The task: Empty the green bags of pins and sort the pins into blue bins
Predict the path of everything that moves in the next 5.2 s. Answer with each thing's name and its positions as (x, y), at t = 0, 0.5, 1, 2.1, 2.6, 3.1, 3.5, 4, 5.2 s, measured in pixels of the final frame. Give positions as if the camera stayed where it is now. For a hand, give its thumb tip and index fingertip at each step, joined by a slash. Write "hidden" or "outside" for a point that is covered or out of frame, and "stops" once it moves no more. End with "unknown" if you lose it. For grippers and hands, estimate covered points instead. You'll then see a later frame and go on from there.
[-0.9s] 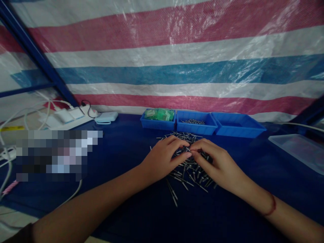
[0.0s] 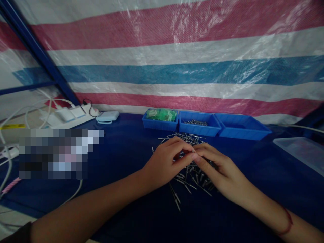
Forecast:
pile of metal pins: (189, 168) (189, 168) (189, 168) (189, 168) (187, 163) (190, 162) (191, 162) (195, 160) (189, 159)
left hand: (196, 156)/(196, 155) (194, 154)/(197, 151) (193, 154)/(196, 153) (178, 151)/(182, 147) (186, 213)/(192, 152) (188, 188)/(190, 156) (186, 176)/(189, 156) (174, 161)/(185, 158) (152, 156)/(153, 138)
right hand: (194, 158)/(186, 161) (197, 156)/(194, 152) (202, 158)/(201, 155) (189, 170)/(184, 160) (191, 167)/(188, 165) (195, 163)/(190, 152) (196, 161)/(192, 156) (204, 152)/(197, 154) (208, 155)/(205, 148)

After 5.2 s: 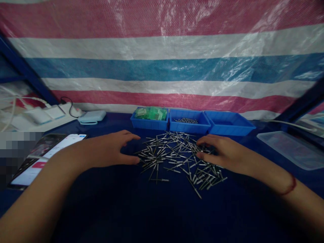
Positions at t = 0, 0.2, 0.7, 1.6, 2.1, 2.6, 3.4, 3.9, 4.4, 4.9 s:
pile of metal pins: (180, 159) (177, 159) (175, 160) (182, 160) (183, 159) (178, 158) (180, 152) (179, 155) (180, 155) (177, 153)
left hand: (139, 160)/(141, 139) (133, 160)/(136, 139) (131, 165)/(136, 152) (166, 164)/(167, 148) (174, 185)/(174, 149) (170, 174)/(170, 162) (156, 136)/(159, 129) (154, 138)/(157, 137) (138, 176)/(139, 164) (156, 167)/(152, 166)
right hand: (198, 154)/(195, 147) (197, 159)/(193, 144) (205, 157)/(197, 156) (198, 147)/(192, 140) (208, 206)/(203, 158) (192, 173)/(182, 160) (208, 148)/(203, 145) (210, 149)/(206, 148) (235, 218)/(230, 165) (188, 178)/(191, 141)

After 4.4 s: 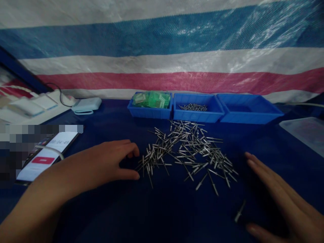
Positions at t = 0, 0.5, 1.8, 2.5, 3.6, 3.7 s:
metal pin: hidden hidden (198, 168) (209, 188) (205, 185) (205, 183)
left hand: (138, 174)/(139, 159) (157, 164)/(153, 163) (191, 172)/(194, 162) (204, 189)/(208, 181) (199, 180)/(203, 181) (199, 180)/(204, 180)
right hand: (244, 215)/(247, 164) (194, 175)/(199, 134) (219, 182)/(226, 157) (219, 193)/(228, 176) (204, 194)/(197, 200) (204, 191)/(198, 194)

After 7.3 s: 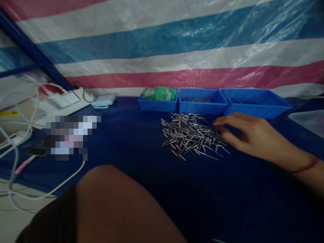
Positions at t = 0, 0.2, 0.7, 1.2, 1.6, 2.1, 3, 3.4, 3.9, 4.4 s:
metal pin: hidden hidden (219, 133) (229, 114) (212, 132) (212, 141) (218, 132) (252, 80) hidden hidden
right hand: (219, 131)/(211, 128) (226, 136)/(220, 137) (224, 136)/(224, 140) (242, 114)/(240, 121) (219, 132)/(218, 144) (217, 138)/(209, 154) (223, 137)/(224, 133) (259, 89)/(258, 92) (226, 117)/(223, 113) (208, 139)/(204, 129)

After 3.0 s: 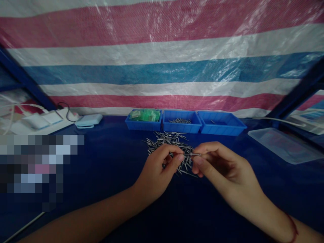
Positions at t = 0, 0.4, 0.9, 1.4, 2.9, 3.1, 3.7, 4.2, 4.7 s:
metal pin: (192, 155) (215, 111) hidden hidden hidden hidden hidden hidden hidden
metal pin: hidden hidden hidden (175, 145) (187, 159) (185, 158) (197, 126) hidden hidden
left hand: (181, 156)/(183, 157) (171, 141)/(168, 129) (164, 150)/(169, 149) (173, 145)/(176, 145) (188, 164)/(189, 163) (186, 163)/(185, 159) (178, 152)/(178, 142) (153, 137)/(156, 138) (154, 144)/(155, 145)
right hand: (194, 160)/(195, 157) (220, 118)/(221, 119) (200, 139)/(199, 135) (188, 160)/(184, 151) (189, 161)/(187, 160) (190, 161)/(188, 159) (204, 134)/(203, 138) (204, 135)/(203, 132) (192, 149)/(189, 145)

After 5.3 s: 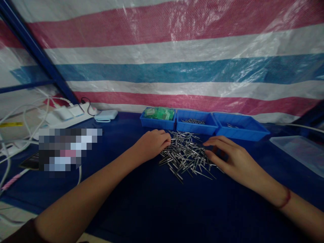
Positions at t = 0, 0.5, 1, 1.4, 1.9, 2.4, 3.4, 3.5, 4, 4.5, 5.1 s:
metal pin: hidden (190, 145) (200, 157) (200, 157) (200, 157) (204, 154) hidden hidden hidden hidden hidden
metal pin: hidden (149, 131) (149, 131) (149, 131) (149, 131) (149, 131) (148, 137) (148, 137) (175, 139) (200, 159) (203, 161)
left hand: (170, 142)/(168, 145) (188, 146)/(187, 147) (204, 166)/(203, 153) (199, 156)/(199, 154) (198, 156)/(201, 156) (196, 153)/(199, 152) (148, 139)/(149, 137) (147, 139)/(147, 137) (171, 142)/(171, 145) (197, 162)/(200, 162) (202, 166)/(202, 166)
right hand: (207, 152)/(203, 148) (202, 166)/(195, 153) (199, 166)/(191, 162) (197, 164)/(191, 162) (197, 164)/(191, 163) (203, 158)/(202, 157) (231, 130)/(233, 130) (232, 130)/(232, 130) (214, 146)/(211, 139) (201, 164)/(198, 158) (204, 163)/(203, 161)

